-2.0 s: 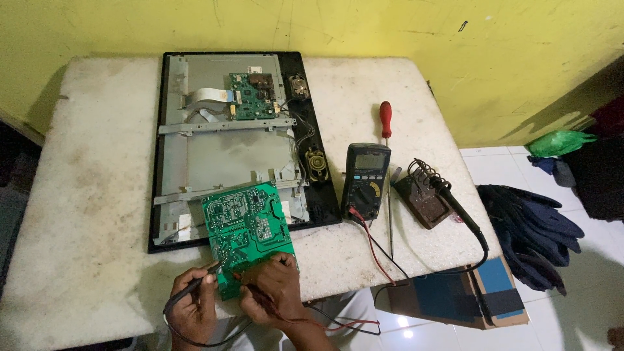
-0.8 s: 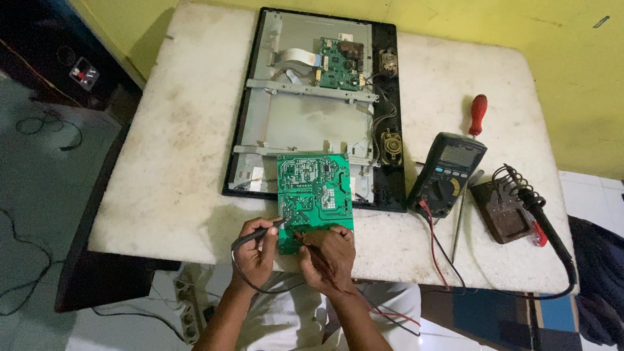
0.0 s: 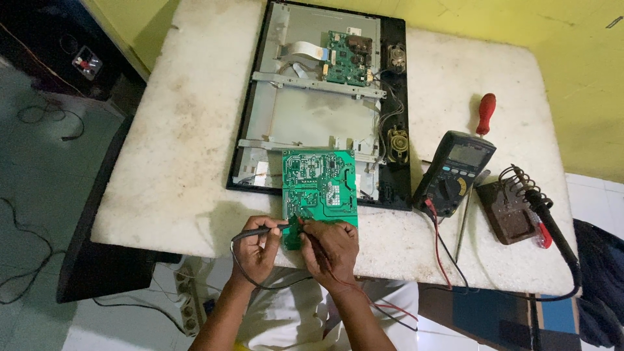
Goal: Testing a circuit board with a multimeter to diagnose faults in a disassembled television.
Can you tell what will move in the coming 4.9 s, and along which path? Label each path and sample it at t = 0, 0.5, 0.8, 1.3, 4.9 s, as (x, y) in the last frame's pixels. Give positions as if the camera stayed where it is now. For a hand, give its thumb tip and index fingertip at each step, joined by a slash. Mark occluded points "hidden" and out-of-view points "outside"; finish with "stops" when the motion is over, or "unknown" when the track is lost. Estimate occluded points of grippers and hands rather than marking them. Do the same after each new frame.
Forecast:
right hand: (305, 236)/(304, 231) (305, 236)/(301, 231) (304, 236)/(301, 231) (308, 237)/(303, 231) (374, 306)/(380, 309)

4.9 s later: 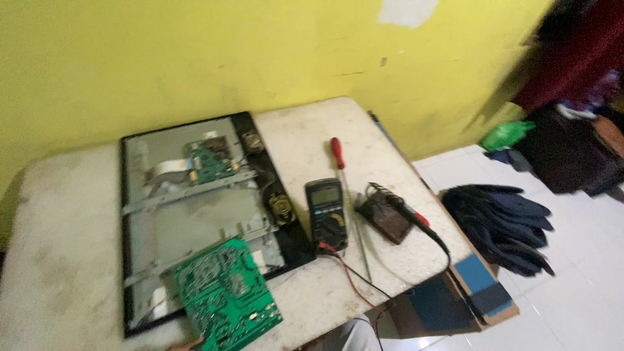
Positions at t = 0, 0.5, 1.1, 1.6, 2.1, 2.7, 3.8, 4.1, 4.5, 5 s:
black multimeter probe: (192, 346) outside outside stops
left hand: (198, 343)/outside outside outside/(194, 338) outside/(195, 341) stops
right hand: outside outside (227, 334)/(225, 330) (218, 337)/(214, 332) (215, 339)/(207, 331) (215, 339)/(204, 329) (221, 333)/(216, 328) (218, 333)/(210, 328) (218, 336)/(212, 331) (216, 338)/(207, 329)

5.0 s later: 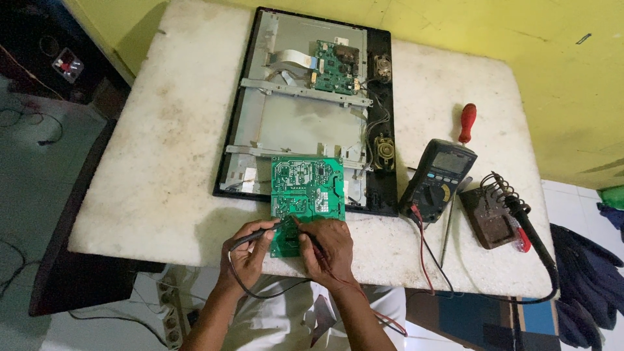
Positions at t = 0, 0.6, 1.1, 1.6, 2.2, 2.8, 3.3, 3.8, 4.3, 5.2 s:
left hand: (269, 234)/(274, 227) (271, 232)/(272, 225) (273, 230)/(274, 224) (270, 230)/(273, 223) (270, 232)/(274, 223) (268, 232)/(271, 221) (269, 232)/(273, 222) (269, 232)/(274, 222) (269, 232)/(273, 222) (254, 229)/(257, 220)
right hand: (303, 235)/(295, 224) (303, 239)/(298, 235) (301, 240)/(296, 236) (302, 239)/(297, 235) (303, 240)/(297, 235) (306, 240)/(297, 230) stops

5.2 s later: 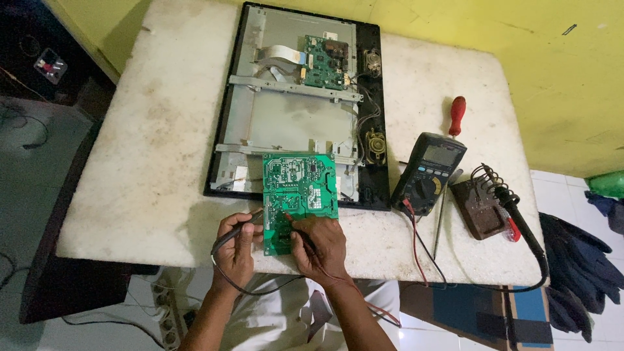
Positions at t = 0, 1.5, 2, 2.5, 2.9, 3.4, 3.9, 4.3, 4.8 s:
black multimeter probe: (237, 228) (240, 227) (241, 227) (240, 227) (241, 227) (242, 226) (227, 199) stops
red multimeter probe: (301, 232) (298, 232) (297, 232) (298, 233) (297, 232) (298, 232) (301, 236) (294, 239) (280, 247)
left hand: (246, 228)/(249, 218) (251, 226)/(253, 219) (251, 227)/(253, 219) (251, 227)/(253, 219) (251, 228)/(253, 219) (251, 226)/(253, 219) (236, 197)/(239, 194) (243, 193)/(245, 192) (243, 195)/(248, 195)
right hand: (294, 233)/(292, 228) (291, 231)/(287, 224) (291, 232)/(287, 224) (290, 231)/(287, 225) (291, 232)/(288, 224) (291, 231)/(288, 224) (294, 235)/(292, 227) (287, 242)/(285, 236) (276, 250)/(270, 243)

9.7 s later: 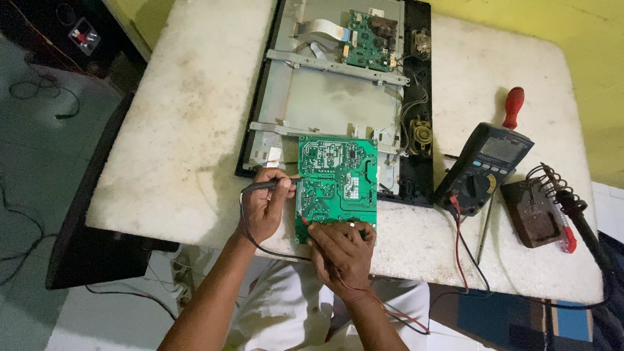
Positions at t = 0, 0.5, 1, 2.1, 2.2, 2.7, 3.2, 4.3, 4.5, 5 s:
red multimeter probe: (315, 237) (316, 235) (317, 236) (321, 237) (324, 234) (323, 239) (321, 240) (319, 238) (319, 239) (326, 246)
right hand: (313, 240)/(307, 231) (312, 239)/(308, 225) (313, 240)/(309, 225) (317, 241)/(314, 224) (318, 238)/(317, 220) (321, 242)/(314, 229) (317, 246)/(314, 228) (314, 243)/(310, 227) (312, 241)/(310, 228) (319, 245)/(315, 236)

